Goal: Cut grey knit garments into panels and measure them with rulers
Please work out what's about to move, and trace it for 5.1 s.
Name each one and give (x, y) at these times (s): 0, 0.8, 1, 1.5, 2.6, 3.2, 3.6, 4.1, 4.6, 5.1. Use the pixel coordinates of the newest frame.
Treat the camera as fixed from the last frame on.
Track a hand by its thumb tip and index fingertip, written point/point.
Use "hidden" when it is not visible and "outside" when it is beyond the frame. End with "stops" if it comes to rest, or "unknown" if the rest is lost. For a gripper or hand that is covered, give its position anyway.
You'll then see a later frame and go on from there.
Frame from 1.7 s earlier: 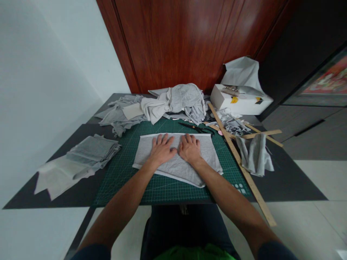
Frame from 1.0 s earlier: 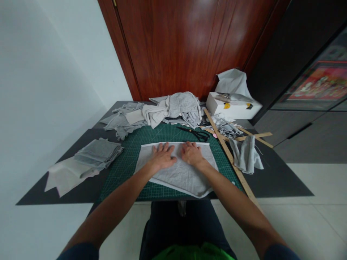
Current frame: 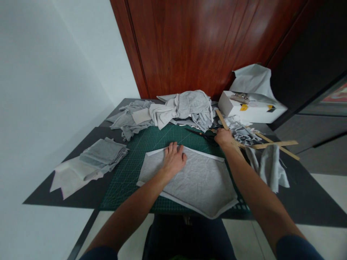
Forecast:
long wooden ruler: (240, 153) (237, 149) (236, 149) (240, 153) (235, 142) (202, 160) (199, 171) (191, 172) (189, 171) (189, 163)
loose light grey cloth offcut: (269, 166) (269, 166) (269, 166) (269, 166) (269, 166) (269, 166) (269, 166) (269, 166) (270, 167) (282, 173)
left hand: (184, 154)/(182, 147) (184, 154)/(183, 145) (184, 154)/(184, 146) (184, 154)/(184, 145) (184, 154)/(183, 146) (167, 156)/(173, 157) (147, 153)/(150, 156) (172, 165)/(175, 167) (174, 169)/(177, 163) (180, 164)/(180, 160)
right hand: (219, 135)/(217, 134) (216, 131)/(215, 127) (215, 132)/(214, 128) (228, 143)/(228, 142) (224, 139)/(226, 133) (193, 158)/(188, 152) (191, 169)/(184, 166) (194, 167)/(188, 165) (240, 161)/(237, 156) (211, 165)/(203, 159)

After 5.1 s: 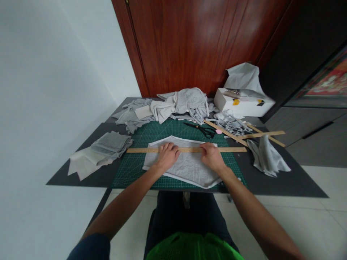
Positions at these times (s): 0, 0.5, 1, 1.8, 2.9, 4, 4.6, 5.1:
long wooden ruler: (186, 150) (186, 151) (187, 150) (189, 148) (189, 142) stops
left hand: (178, 152)/(178, 149) (177, 155)/(175, 153) (178, 160)/(178, 149) (178, 160)/(176, 151) (177, 154)/(177, 145) stops
right hand: (205, 151)/(198, 147) (195, 158)/(191, 152) (194, 157)/(192, 152) (193, 156)/(194, 149) (195, 152)/(197, 143) (199, 152)/(198, 145) stops

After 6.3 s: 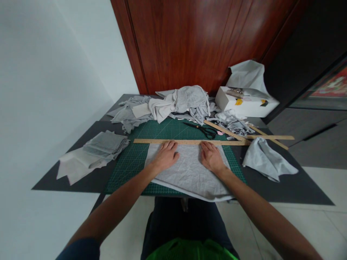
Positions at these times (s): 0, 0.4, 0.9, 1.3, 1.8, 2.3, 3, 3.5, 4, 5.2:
long wooden ruler: (191, 142) (193, 143) (194, 144) (197, 145) (197, 147) (200, 147) (201, 146) (200, 145) (202, 146) (204, 147)
right hand: (202, 151)/(199, 144) (206, 151)/(205, 145) (206, 150)/(204, 146) (209, 151)/(207, 150) (205, 152)/(202, 147) (209, 152)/(206, 152) (208, 152)/(207, 148) stops

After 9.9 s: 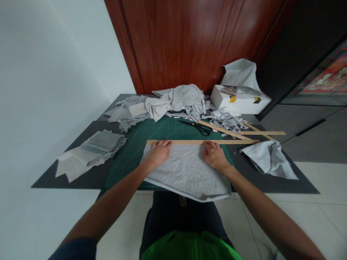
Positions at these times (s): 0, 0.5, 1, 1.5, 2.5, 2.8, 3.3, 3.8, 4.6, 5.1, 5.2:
rectangular grey knit panel: (185, 168) (185, 168) (185, 168) (185, 168) (183, 166) (169, 167) (165, 166) (162, 166) (161, 165) (167, 165) (171, 165)
long wooden ruler: (201, 142) (201, 142) (201, 142) (202, 142) (206, 139) (210, 139) (212, 140) (213, 141) (216, 135) (232, 136) (234, 138)
left hand: (169, 149)/(174, 144) (169, 149)/(173, 144) (170, 149)/(173, 145) (174, 149)/(173, 144) (169, 148)/(168, 140) (159, 146)/(164, 138) (156, 146)/(163, 137) (156, 145)/(165, 139) (158, 143)/(166, 138) (173, 143)/(180, 141) (178, 142)/(184, 142)
right hand: (205, 150)/(204, 145) (205, 150)/(204, 144) (205, 150)/(204, 147) (204, 148)/(203, 146) (205, 139)/(203, 139) (212, 143)/(209, 139) (204, 146)/(199, 141) (188, 140)/(185, 136) (196, 144)/(185, 142) (225, 153)/(216, 156) (227, 155)/(220, 159)

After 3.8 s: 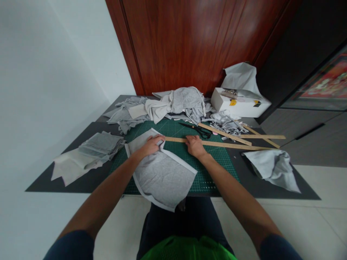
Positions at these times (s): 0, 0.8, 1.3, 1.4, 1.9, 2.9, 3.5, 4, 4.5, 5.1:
rectangular grey knit panel: (162, 169) (161, 169) (167, 168) (170, 169) (176, 168) (182, 169) (179, 171) stops
long wooden ruler: (214, 144) (216, 138) (232, 140) (235, 141) (238, 151) (240, 149) stops
short wooden ruler: (223, 134) (223, 134) (223, 134) (223, 134) (223, 134) (223, 134) (224, 135) (218, 131) (186, 143) (186, 143)
left hand: (156, 147)/(165, 142) (158, 146)/(166, 140) (173, 145)/(179, 144) (178, 145)/(184, 144) (189, 146)/(192, 144) (172, 147)/(175, 140) (161, 143)/(162, 136) (157, 143)/(159, 138) (151, 144)/(158, 140) (165, 146)/(170, 143)
right hand: (188, 143)/(185, 138) (196, 147)/(186, 145) (225, 157)/(216, 160) (228, 159)/(221, 163) (235, 169)/(226, 173) (187, 144)/(186, 138) (205, 131)/(202, 127) (208, 130)/(206, 124) (174, 148)/(168, 144) (177, 146)/(173, 141)

